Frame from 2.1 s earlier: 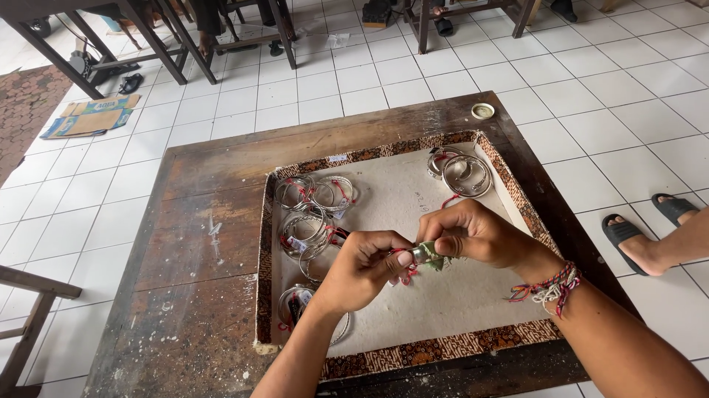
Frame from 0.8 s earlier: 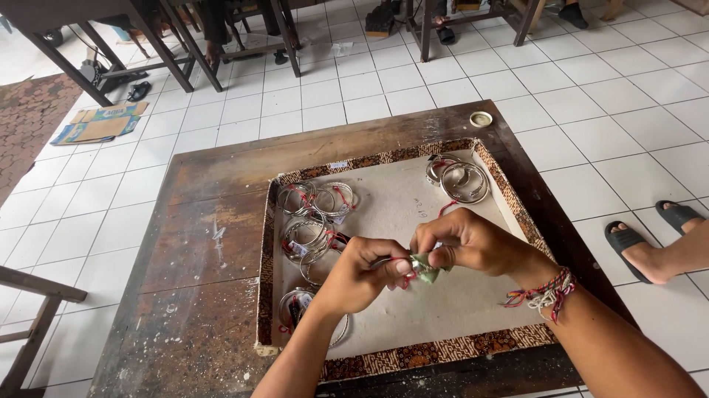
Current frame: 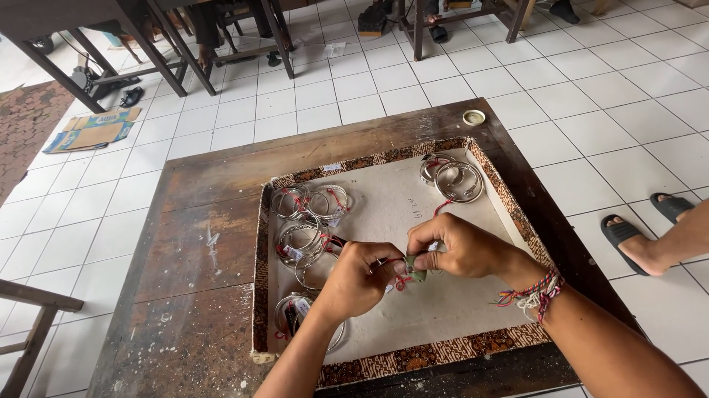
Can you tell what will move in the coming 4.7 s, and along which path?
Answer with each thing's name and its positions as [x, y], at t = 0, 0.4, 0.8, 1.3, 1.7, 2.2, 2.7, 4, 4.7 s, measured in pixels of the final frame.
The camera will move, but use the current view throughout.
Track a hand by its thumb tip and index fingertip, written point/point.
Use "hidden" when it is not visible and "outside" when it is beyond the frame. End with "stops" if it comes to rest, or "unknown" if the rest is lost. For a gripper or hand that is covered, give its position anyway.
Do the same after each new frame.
small green polishing cloth: [417, 271] [416, 270] [417, 270] [421, 269] [429, 260] [418, 271] [420, 279] [417, 259] [416, 260]
left hand: [409, 265]/[409, 276] [408, 265]/[409, 275] [408, 265]/[409, 276] [411, 262]/[408, 278] [406, 263]/[409, 272] [408, 266]/[409, 281] [389, 273]/[402, 286] [392, 255]/[391, 270] [392, 254]/[392, 270]
right hand: [408, 264]/[414, 272] [408, 266]/[414, 273] [407, 264]/[413, 271] [411, 265]/[421, 274] [428, 255]/[426, 262] [417, 267]/[417, 274] [407, 276]/[426, 275] [413, 248]/[415, 258] [413, 254]/[413, 263]

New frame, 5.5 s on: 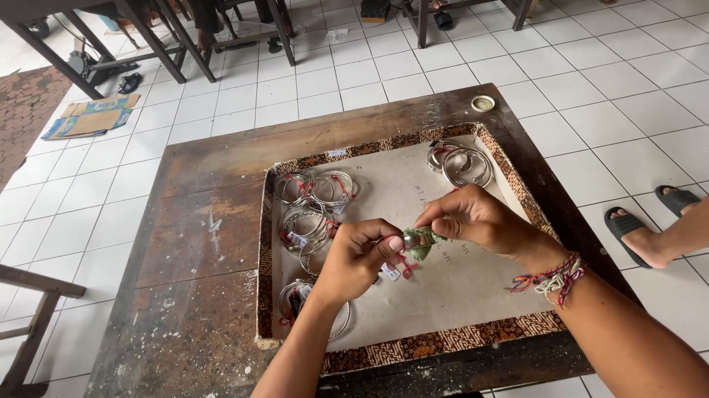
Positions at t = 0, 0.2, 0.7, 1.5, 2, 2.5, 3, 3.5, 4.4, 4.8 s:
wide silver bracelet with red string and tag: [407, 240] [407, 242] [413, 251] [411, 256] [411, 253] [410, 257] [412, 257] [409, 251] [411, 261] [407, 252]
small green polishing cloth: [422, 241] [429, 238] [430, 258] [425, 265] [429, 253] [428, 267] [433, 259] [424, 263] [427, 265] [424, 258]
left hand: [403, 238]/[405, 250] [399, 238]/[401, 251] [411, 247]/[411, 257] [413, 256]/[412, 270] [408, 256]/[410, 265] [415, 263]/[412, 274] [403, 257]/[402, 270] [415, 252]/[410, 266] [411, 259]/[405, 272] [402, 250]/[400, 267]
right hand: [432, 224]/[418, 236] [442, 219]/[427, 229] [425, 264]/[423, 257] [414, 267]/[427, 266] [423, 246]/[424, 258] [413, 265]/[422, 266] [423, 261]/[430, 267] [411, 261]/[418, 264] [418, 267]/[428, 270] [415, 254]/[421, 265]

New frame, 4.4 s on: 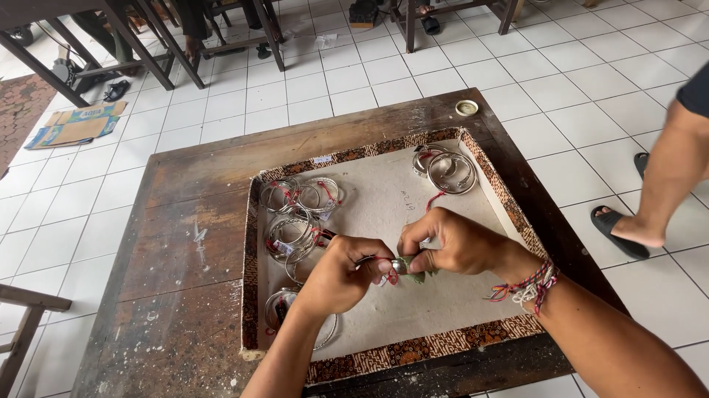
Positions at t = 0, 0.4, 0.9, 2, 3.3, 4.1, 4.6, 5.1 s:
left hand: [396, 264]/[390, 276] [386, 255]/[384, 272] [388, 256]/[384, 275] [398, 260]/[392, 277] [399, 260]/[395, 277] [401, 263]/[399, 277] [380, 254]/[382, 271] [399, 260]/[396, 274]
right hand: [402, 271]/[413, 274] [398, 259]/[405, 270] [403, 268]/[408, 271] [402, 259]/[404, 265] [401, 262]/[408, 270] [405, 265]/[411, 269] [411, 256]/[410, 261] [402, 262]/[405, 268]

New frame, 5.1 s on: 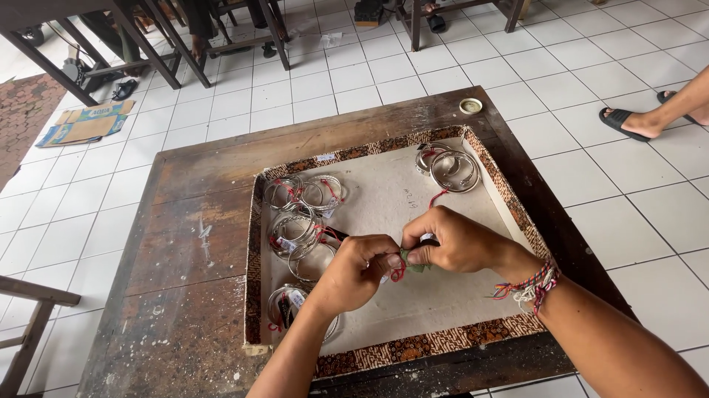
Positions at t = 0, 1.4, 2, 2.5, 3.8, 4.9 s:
wide silver bracelet with red string and tag: [397, 255] [390, 252] [395, 251] [389, 256] [382, 240] [386, 230]
small green polishing cloth: [414, 263] [413, 251] [413, 261] [414, 255] [404, 240] [393, 225]
left hand: [401, 257]/[398, 271] [379, 247]/[380, 262] [403, 252]/[397, 268] [377, 247]/[377, 264] [371, 230]/[370, 254] [385, 230]/[391, 250]
right hand: [405, 259]/[407, 265] [407, 246]/[408, 254] [400, 255]/[408, 264] [411, 253]/[412, 260] [408, 239]/[398, 231] [400, 215]/[393, 222]

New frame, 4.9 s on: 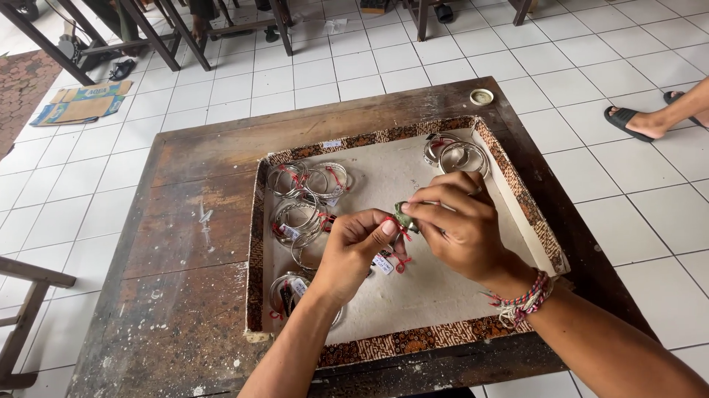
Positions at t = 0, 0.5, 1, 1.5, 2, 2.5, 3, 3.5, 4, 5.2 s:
wide silver bracelet with red string and tag: [398, 221] [408, 218] [408, 216] [407, 218] [417, 219] [396, 221] [426, 217] [403, 223] [423, 218] [399, 217]
small green polishing cloth: [404, 216] [411, 201] [411, 202] [414, 208] [417, 197] [417, 198] [417, 200] [406, 215] [424, 196] hidden
left hand: [397, 220]/[402, 241] [419, 237]/[417, 251] [413, 231]/[413, 249] [409, 228]/[413, 246] [423, 242]/[420, 255] [405, 225]/[408, 246] [421, 238]/[418, 251] [409, 227]/[412, 248] [421, 235]/[424, 253] [408, 226]/[410, 250]
right hand: [412, 205]/[405, 212] [421, 200]/[416, 199] [417, 200]/[411, 201] [422, 203]/[411, 208] [408, 202]/[409, 196] [405, 213]/[395, 222] [412, 200]/[414, 195] [415, 209]/[403, 213] [428, 197]/[419, 190] [413, 213]/[399, 217]

